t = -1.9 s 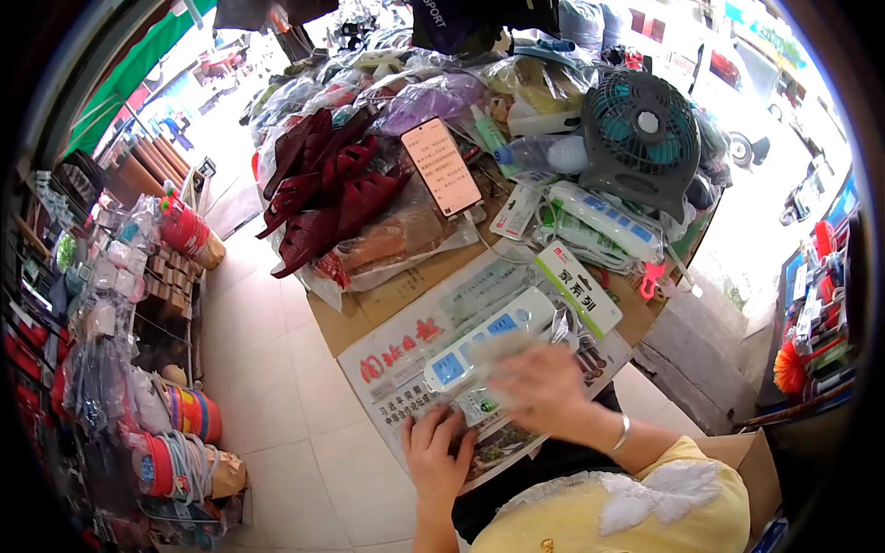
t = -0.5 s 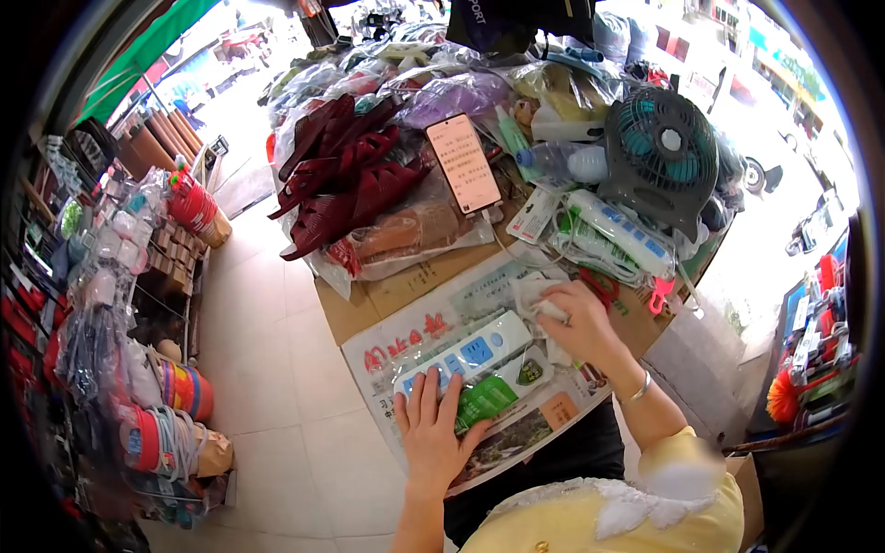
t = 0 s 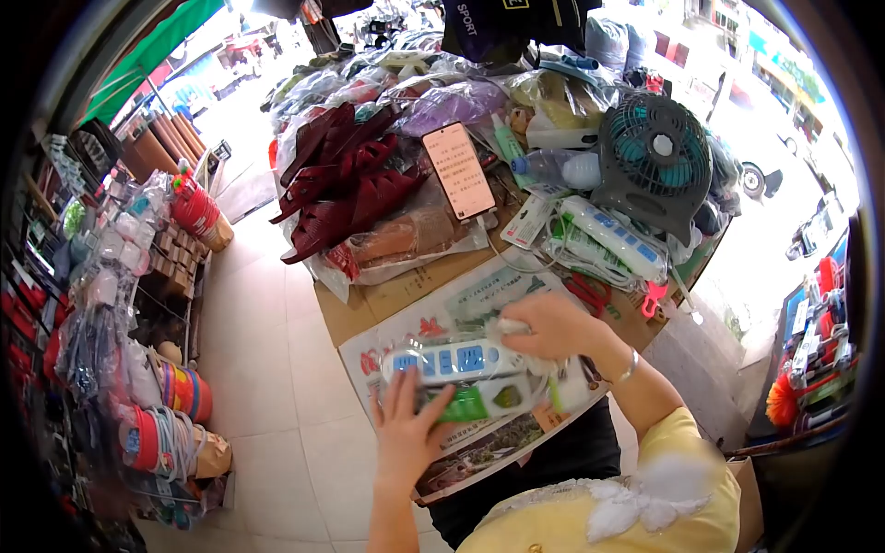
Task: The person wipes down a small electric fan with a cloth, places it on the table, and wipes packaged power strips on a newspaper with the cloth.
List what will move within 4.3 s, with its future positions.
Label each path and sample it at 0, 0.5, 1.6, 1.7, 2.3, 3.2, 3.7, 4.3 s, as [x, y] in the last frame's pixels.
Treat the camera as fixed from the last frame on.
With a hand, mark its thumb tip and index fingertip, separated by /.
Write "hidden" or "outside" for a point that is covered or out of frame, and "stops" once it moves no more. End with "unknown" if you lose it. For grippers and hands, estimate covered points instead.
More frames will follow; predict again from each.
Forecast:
packaged white and blue power strip: [467, 379] [440, 399] [463, 401] [464, 398] [458, 391] stops
small white cloth: [517, 330] [464, 430] [461, 333] [481, 304] [483, 304] [467, 308] [441, 320] [408, 400]
left hand: [451, 425]/[445, 388] [428, 416]/[412, 374] [450, 392]/[426, 321] [451, 390]/[425, 319] [459, 427]/[408, 389] [477, 449]/[404, 413] [476, 449]/[407, 414] [467, 457]/[445, 440]
right hand: [507, 343]/[508, 327] [489, 443]/[462, 438] [479, 358]/[462, 339] [480, 324]/[467, 303] [495, 323]/[480, 302] [474, 329]/[458, 311] [438, 330]/[435, 325] [414, 411]/[419, 400]

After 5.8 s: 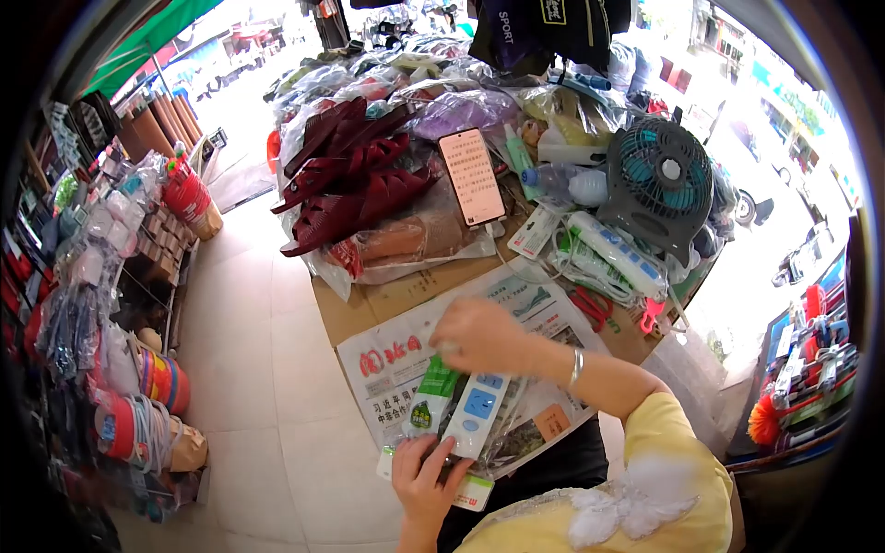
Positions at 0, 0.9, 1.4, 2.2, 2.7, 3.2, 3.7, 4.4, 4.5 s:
small white cloth: [448, 344] [476, 319] [484, 308] [478, 334] [479, 331] [473, 338] [465, 336] [465, 315] [442, 377]
right hand: [449, 357]/[440, 346] [481, 335]/[472, 318] [496, 330]/[480, 313] [493, 357]/[474, 340] [493, 353]/[473, 337] [490, 363]/[469, 348] [482, 359]/[470, 353] [472, 341]/[462, 325] [454, 410]/[434, 398]

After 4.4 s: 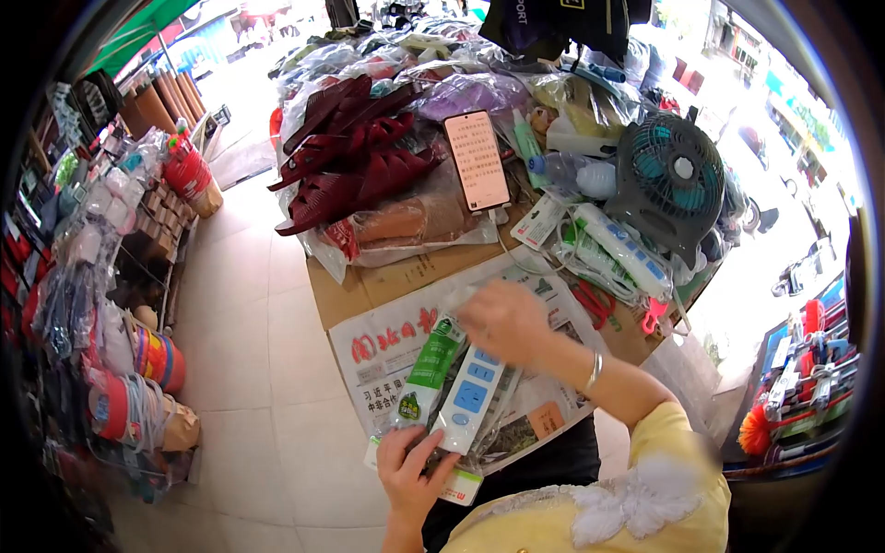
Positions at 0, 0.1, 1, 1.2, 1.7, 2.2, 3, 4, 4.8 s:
packaged white and blue power strip: [452, 391] [452, 396] [452, 393] [451, 396] [450, 394] [451, 393] [466, 391] [477, 384] [475, 390]
small white cloth: [463, 304] [436, 368] [445, 328] [435, 345] [428, 337] [450, 319] [532, 330] [572, 358] [518, 329]
left hand: [452, 455]/[435, 435] [454, 457]/[437, 437] [456, 456]/[436, 436] [454, 456]/[436, 437] [452, 457]/[435, 437] [454, 456]/[436, 437] [480, 464]/[445, 421] stops
right hand: [469, 332]/[459, 315] [446, 402]/[426, 390] [452, 360]/[454, 352] [442, 373]/[442, 368] [429, 368]/[432, 355] [450, 345]/[453, 337] [473, 302]/[473, 298] [537, 328]/[535, 319] [513, 341]/[503, 318]

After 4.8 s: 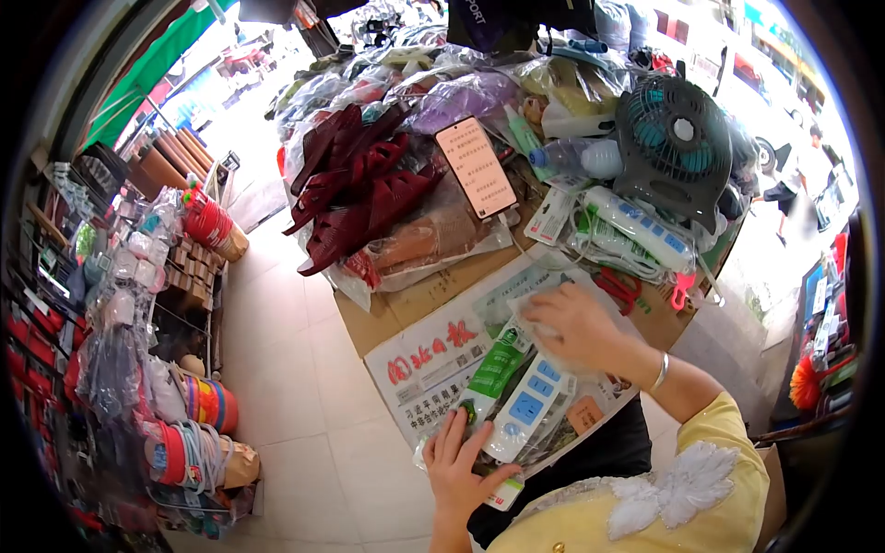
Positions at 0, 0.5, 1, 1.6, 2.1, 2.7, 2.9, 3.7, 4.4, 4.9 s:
small white cloth: [542, 330] [539, 324] [528, 319] [496, 389] [497, 409] [508, 377] [498, 387] [500, 408] [529, 349] [524, 350]
right hand: [539, 343]/[526, 322] [526, 342]/[522, 324] [521, 342]/[512, 321] [531, 435]/[496, 392] [516, 431]/[503, 409] [506, 395]/[506, 375] [497, 405]/[486, 376] [510, 420]/[501, 401] [532, 369]/[532, 356] [532, 382]/[529, 371]

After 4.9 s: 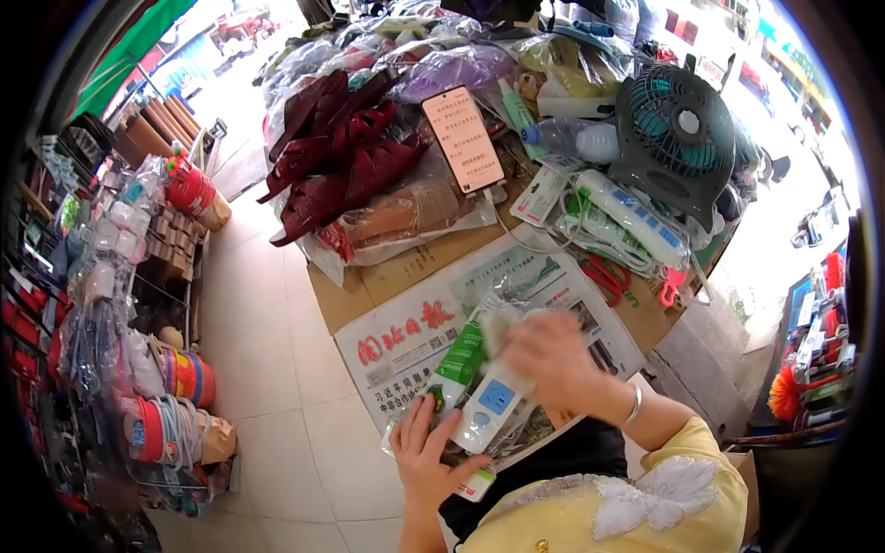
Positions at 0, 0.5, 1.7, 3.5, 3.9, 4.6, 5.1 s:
small white cloth: [503, 337] [492, 369] [494, 367] [464, 441] [511, 353] [456, 470] [450, 446]
left hand: [490, 454]/[452, 414] [491, 454]/[451, 413] [492, 456]/[452, 414] [486, 454]/[449, 416] [488, 455]/[445, 412] [459, 464]/[411, 428] [449, 450]/[406, 408]
right hand: [510, 371]/[507, 359] [505, 396]/[499, 384] [499, 375]/[488, 360] [484, 443]/[475, 436] [504, 373]/[507, 363] [473, 466]/[464, 465] [471, 436]/[470, 434]

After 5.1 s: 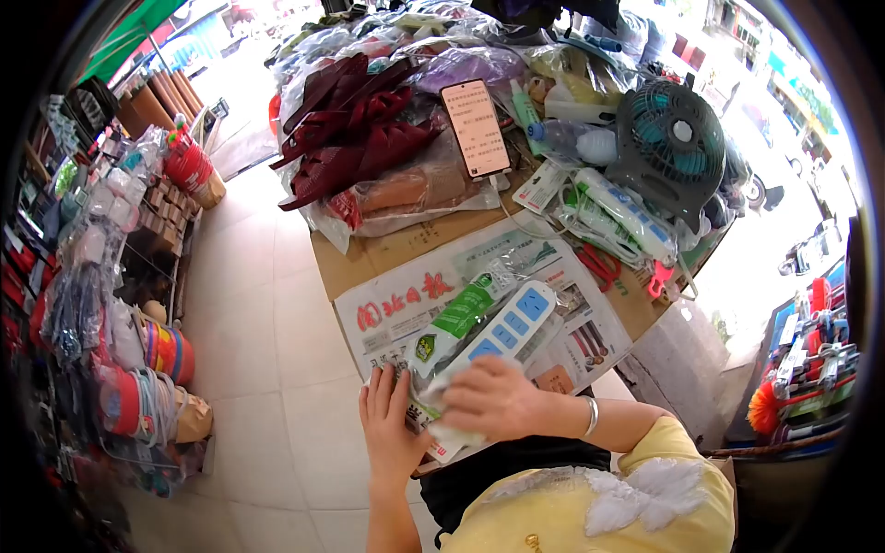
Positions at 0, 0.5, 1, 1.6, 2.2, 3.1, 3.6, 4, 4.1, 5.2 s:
packaged white and blue power strip: [473, 346] [465, 350] [462, 351] [466, 352] [463, 342] [481, 330] [483, 329] [470, 333] stops
small white cloth: [448, 411] [490, 342] [449, 386] [419, 445] [420, 444] [423, 373] [438, 344] [500, 255] [459, 308] [514, 250]
left hand: [441, 423]/[402, 376] [470, 445]/[471, 433] [466, 450]/[469, 444] [465, 457]/[469, 453] [427, 475]/[435, 476] [459, 413]/[445, 382] [460, 410]/[444, 376] stops
right hand: [469, 402]/[470, 397] [498, 363]/[495, 350] [456, 385]/[454, 382] [415, 440]/[413, 435] [415, 450]/[414, 445] [428, 374]/[416, 361] [443, 339]/[438, 334] [492, 277]/[492, 262] [466, 318]/[462, 300] [512, 265]/[514, 251]

